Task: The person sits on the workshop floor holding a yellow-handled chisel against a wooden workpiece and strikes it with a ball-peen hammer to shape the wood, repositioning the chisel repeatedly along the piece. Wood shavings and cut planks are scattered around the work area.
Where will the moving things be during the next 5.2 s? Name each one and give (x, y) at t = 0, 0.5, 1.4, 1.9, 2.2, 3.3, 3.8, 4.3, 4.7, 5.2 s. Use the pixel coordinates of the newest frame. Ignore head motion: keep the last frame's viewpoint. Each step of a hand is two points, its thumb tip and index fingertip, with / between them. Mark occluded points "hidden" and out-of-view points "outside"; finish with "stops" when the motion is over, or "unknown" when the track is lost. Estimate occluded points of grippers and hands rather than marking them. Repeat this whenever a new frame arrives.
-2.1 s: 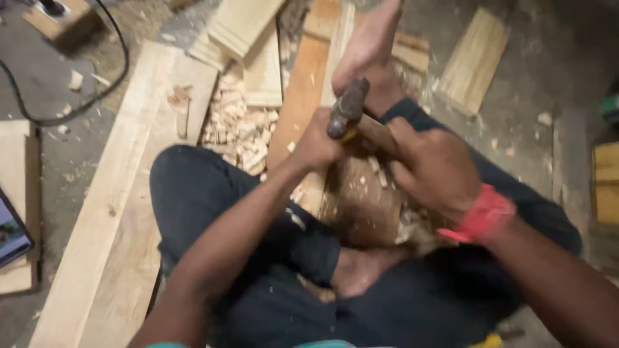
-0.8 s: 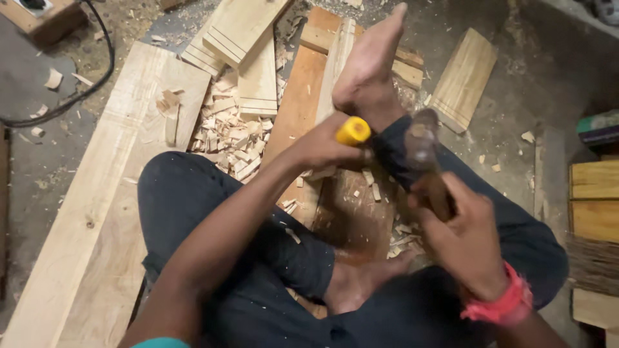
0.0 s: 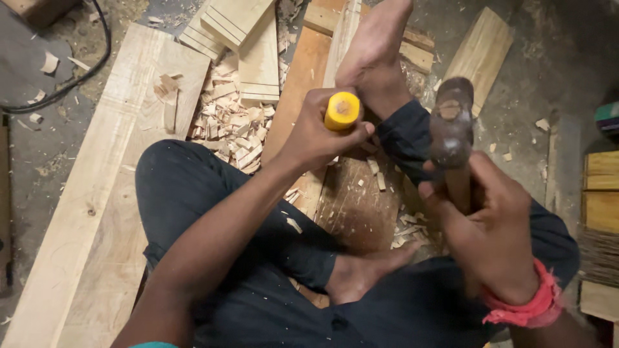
yellow-handled chisel: (341, 112) (338, 114) (345, 104) (349, 110) (363, 120) (351, 118) (348, 123) (343, 130) (338, 136) (332, 147)
ball-peen hammer with wooden handle: (455, 159) (394, 112) (410, 105) (412, 99) (389, 110) (430, 110) (399, 117) (401, 127) (579, 145) (373, 163)
left hand: (372, 133)/(356, 130) (370, 127)/(363, 120) (371, 121)/(365, 113) (380, 131)/(379, 115) (375, 140)/(383, 120) (377, 139)/(368, 129) (371, 143)/(359, 135) (364, 149)/(353, 142) (361, 153)/(345, 150) (362, 145)/(347, 139)
right hand: (427, 189)/(437, 169) (410, 146)/(412, 108) (422, 154)/(428, 132) (420, 141)/(419, 109) (407, 137)/(406, 104) (418, 139)/(425, 120) (409, 139)/(417, 126) (392, 167)/(402, 157) (462, 118)/(473, 89) (400, 175)/(409, 163)

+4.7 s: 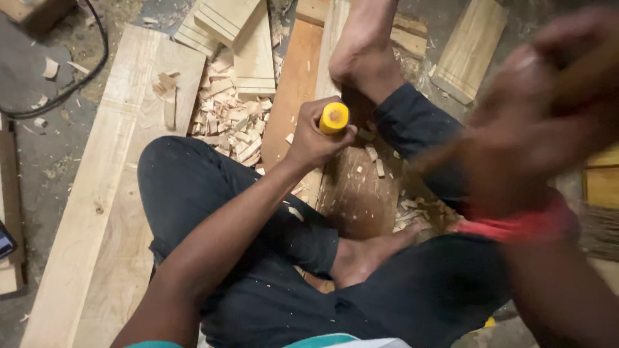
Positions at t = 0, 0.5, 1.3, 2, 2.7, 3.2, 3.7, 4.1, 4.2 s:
yellow-handled chisel: (333, 119) (328, 130) (358, 74) (388, 104) (388, 103) (380, 108) (396, 95) (392, 101) (393, 95)
ball-peen hammer with wooden handle: (551, 102) (367, 141) (473, 178) (490, 188) (440, 102) (424, 109) (611, 159) (613, 157) outside
left hand: (356, 134)/(340, 132) (356, 127)/(341, 121) (382, 95)/(376, 67) (408, 127)/(405, 118) (399, 131)/(407, 115) (403, 131)/(399, 121) (409, 121)/(409, 112) (404, 126)/(408, 115) (402, 126)/(404, 113)
right hand: (445, 86)/(452, 57) (392, 151)/(401, 138) (452, 204)/(451, 196) (463, 205)/(465, 200) (459, 128)/(463, 102) (447, 142)/(448, 119) (564, 131)/(570, 114) (546, 149)/(554, 135) (547, 142)/(559, 122)

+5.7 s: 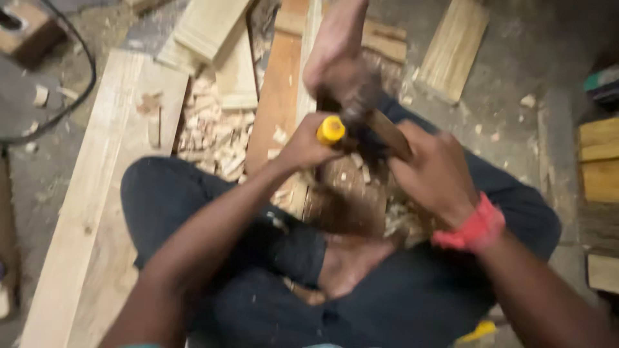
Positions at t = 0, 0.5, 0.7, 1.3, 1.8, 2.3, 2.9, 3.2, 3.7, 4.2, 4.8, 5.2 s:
yellow-handled chisel: (331, 130) (346, 105) (343, 108) (338, 102) (337, 105) (330, 107) (341, 117) (339, 117) (334, 122) (325, 129) (340, 109) (350, 115)
ball-peen hammer with wooden handle: (382, 124) (468, 149) (467, 160) (455, 160) (511, 134) (378, 116) (417, 104) (494, 112) (382, 135) (360, 129) (454, 141) (464, 135)
left hand: (355, 138)/(349, 127) (359, 134)/(356, 120) (358, 134)/(355, 124) (354, 129)/(353, 114) (352, 129)/(349, 123) (350, 134)/(352, 123) (350, 144)/(350, 131) (350, 145)/(346, 135) (350, 151)/(350, 139) (349, 140)/(354, 129) (353, 128)/(358, 118) (365, 138)/(370, 128)
right hand: (394, 158)/(399, 143) (416, 157)/(421, 165) (415, 168)/(421, 174) (406, 168)/(414, 173) (446, 136)/(454, 132) (380, 140)/(380, 130) (430, 151)/(424, 136) (417, 140)/(422, 128) (394, 137)/(398, 123) (373, 148)/(382, 143) (431, 156)/(442, 167) (441, 151)/(447, 157)

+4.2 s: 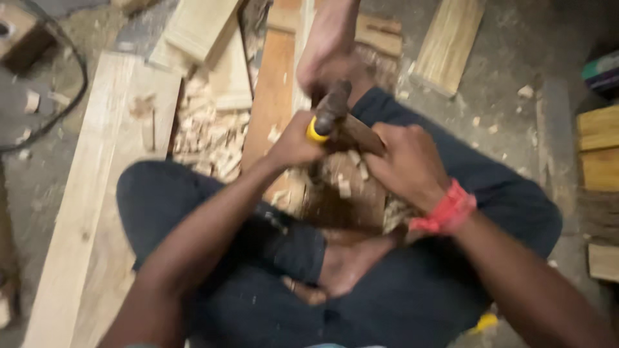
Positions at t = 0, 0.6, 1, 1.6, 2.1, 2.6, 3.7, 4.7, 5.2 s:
yellow-handled chisel: (317, 130) (332, 109) (342, 115) (348, 123) (329, 113) (320, 91) (339, 125) stops
ball-peen hammer with wooden handle: (353, 129) (448, 139) (458, 134) (376, 115) (382, 101) (406, 108) (362, 114) stops
left hand: (342, 141)/(347, 129) (346, 128)/(351, 118) (358, 137)/(363, 127) (355, 139)/(361, 117) (353, 140)/(352, 120) (340, 125)/(339, 113) (350, 139)/(358, 122) (352, 136)/(355, 118) (353, 138)/(360, 118)
right hand: (367, 148)/(376, 142) (425, 155)/(437, 166) (435, 151)/(441, 156) (389, 140)/(400, 117) (386, 125)/(387, 103) (411, 149)/(410, 131) (382, 141)/(386, 121) (387, 138)/(390, 118) (382, 126)/(389, 110)

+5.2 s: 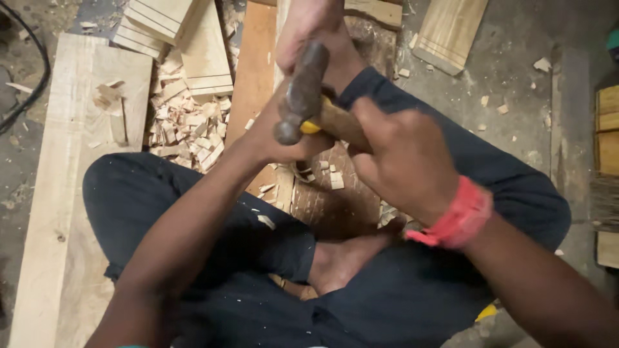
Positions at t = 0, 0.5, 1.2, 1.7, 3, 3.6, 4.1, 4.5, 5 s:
yellow-handled chisel: (309, 127) (316, 124) (281, 124) (282, 126) (282, 129) (277, 117) (320, 122) (304, 115) (298, 129)
ball-peen hammer with wooden handle: (329, 116) (333, 117) (315, 126) (322, 127) (315, 126) (423, 143) (384, 101) (384, 90) (348, 120)
left hand: (330, 141)/(337, 118) (325, 143)/(325, 126) (315, 147)/(317, 125) (310, 151)/(318, 130) (305, 156)/(318, 136) (310, 139)/(311, 131) (336, 140)/(344, 99) (327, 132)/(337, 83) (316, 137)/(324, 92)
right hand: (358, 134)/(366, 115) (360, 144)/(362, 119) (341, 149)/(336, 124) (351, 159)/(345, 131) (334, 156)/(342, 141) (415, 175)/(417, 161) (410, 154)/(423, 123) (421, 146)/(431, 114) (389, 152)/(392, 116)

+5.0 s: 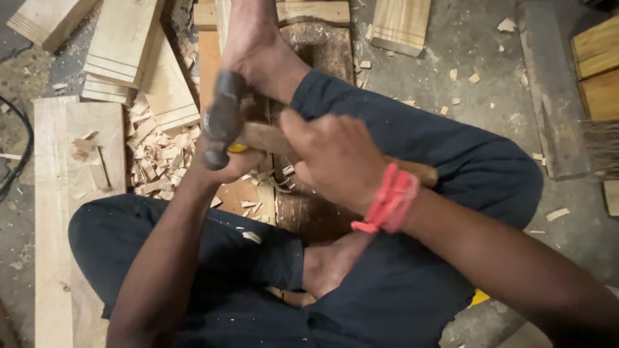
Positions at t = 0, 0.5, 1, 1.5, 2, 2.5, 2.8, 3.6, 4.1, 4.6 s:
ball-peen hammer with wooden handle: (253, 134) (252, 135) (258, 133) (256, 127) (252, 113) (243, 138) (254, 125) (287, 133) (269, 130) (268, 130)
left hand: (257, 151)/(254, 107) (266, 150)/(261, 108) (266, 147)/(265, 110) (264, 153)/(267, 126) (261, 153)/(262, 136) (256, 159)/(249, 115) (256, 163)/(256, 120) (265, 156)/(257, 126) (264, 152)/(262, 125) (261, 157)/(258, 135)
right hand: (303, 155)/(294, 122) (300, 151)/(291, 119) (305, 154)/(300, 127) (296, 151)/(293, 125) (289, 153)/(288, 126) (278, 158)/(278, 136) (273, 157)/(275, 135) (315, 172)/(320, 148) (301, 164)/(302, 140) (305, 161)/(305, 142)

